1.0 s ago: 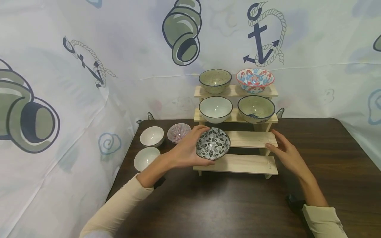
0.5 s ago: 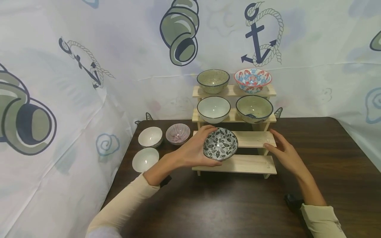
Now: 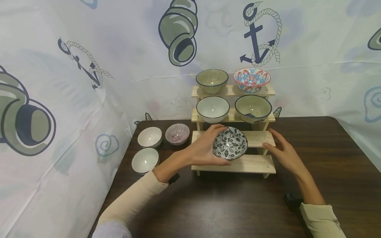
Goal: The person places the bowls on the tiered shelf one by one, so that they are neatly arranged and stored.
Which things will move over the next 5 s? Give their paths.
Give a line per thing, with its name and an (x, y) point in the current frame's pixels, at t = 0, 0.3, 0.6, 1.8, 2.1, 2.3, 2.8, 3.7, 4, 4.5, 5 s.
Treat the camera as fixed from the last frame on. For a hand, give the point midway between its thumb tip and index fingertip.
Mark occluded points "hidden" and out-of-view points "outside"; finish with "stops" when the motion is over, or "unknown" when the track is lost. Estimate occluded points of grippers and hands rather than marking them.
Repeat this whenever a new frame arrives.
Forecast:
black and white floral bowl: (230, 143) (236, 142) (240, 141) (253, 139) (253, 138) stops
left hand: (224, 145) (230, 143) (233, 143) (247, 141) (248, 140) (248, 139) (247, 139) (230, 140) (224, 142) (216, 145) (209, 145)

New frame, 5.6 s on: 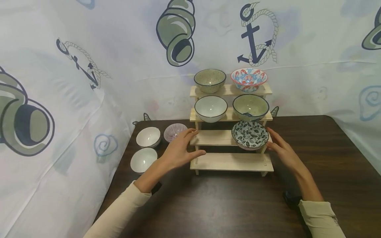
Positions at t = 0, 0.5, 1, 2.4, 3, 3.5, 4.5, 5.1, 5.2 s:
left hand: (197, 141) (188, 137) (178, 134) (177, 132) (177, 134) (176, 135) (170, 131) stops

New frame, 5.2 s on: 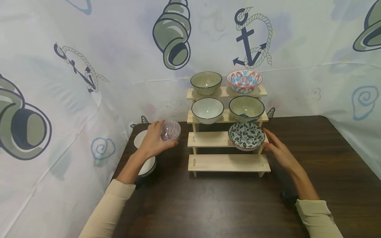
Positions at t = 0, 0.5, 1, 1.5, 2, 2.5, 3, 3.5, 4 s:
purple striped bowl: (168, 131) (167, 131) (168, 132) (170, 132) (175, 136) (183, 138) (190, 140) (198, 141) (204, 142)
left hand: (166, 131) (165, 130) (166, 131) (168, 132) (172, 135) (180, 138) (187, 140) (195, 141) (199, 142)

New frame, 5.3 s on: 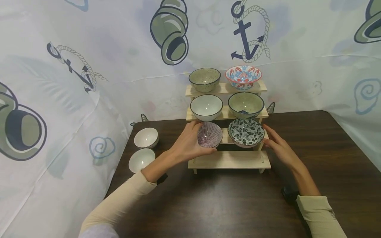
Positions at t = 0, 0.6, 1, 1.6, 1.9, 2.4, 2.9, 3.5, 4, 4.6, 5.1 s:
left hand: (206, 136) (207, 134) (208, 133) (208, 134) (205, 135) (195, 135) (177, 137) (158, 144) (151, 151) (146, 157) (145, 158)

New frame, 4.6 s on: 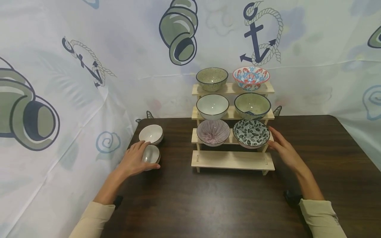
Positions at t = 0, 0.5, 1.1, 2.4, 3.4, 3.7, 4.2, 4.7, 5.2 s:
white bowl with dark rim: (147, 157) (147, 156) (149, 154) (157, 145) (170, 151) (174, 152) (180, 155) (190, 160) (200, 164)
left hand: (150, 153) (149, 155) (149, 153) (159, 145) (171, 152) (175, 152) (181, 157) (191, 162) (200, 165)

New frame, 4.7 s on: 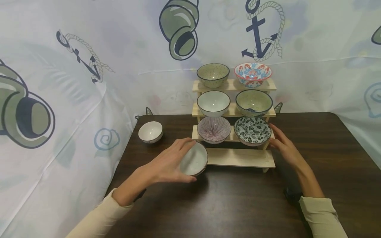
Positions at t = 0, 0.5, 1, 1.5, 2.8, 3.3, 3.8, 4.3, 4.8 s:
white bowl with dark rim: (192, 159) (202, 163) (209, 166) (218, 167) (238, 165) (244, 164) (250, 164) (252, 162) (254, 160)
left hand: (192, 160) (201, 163) (209, 166) (217, 168) (236, 166) (242, 164) (246, 165) (248, 163) (250, 162)

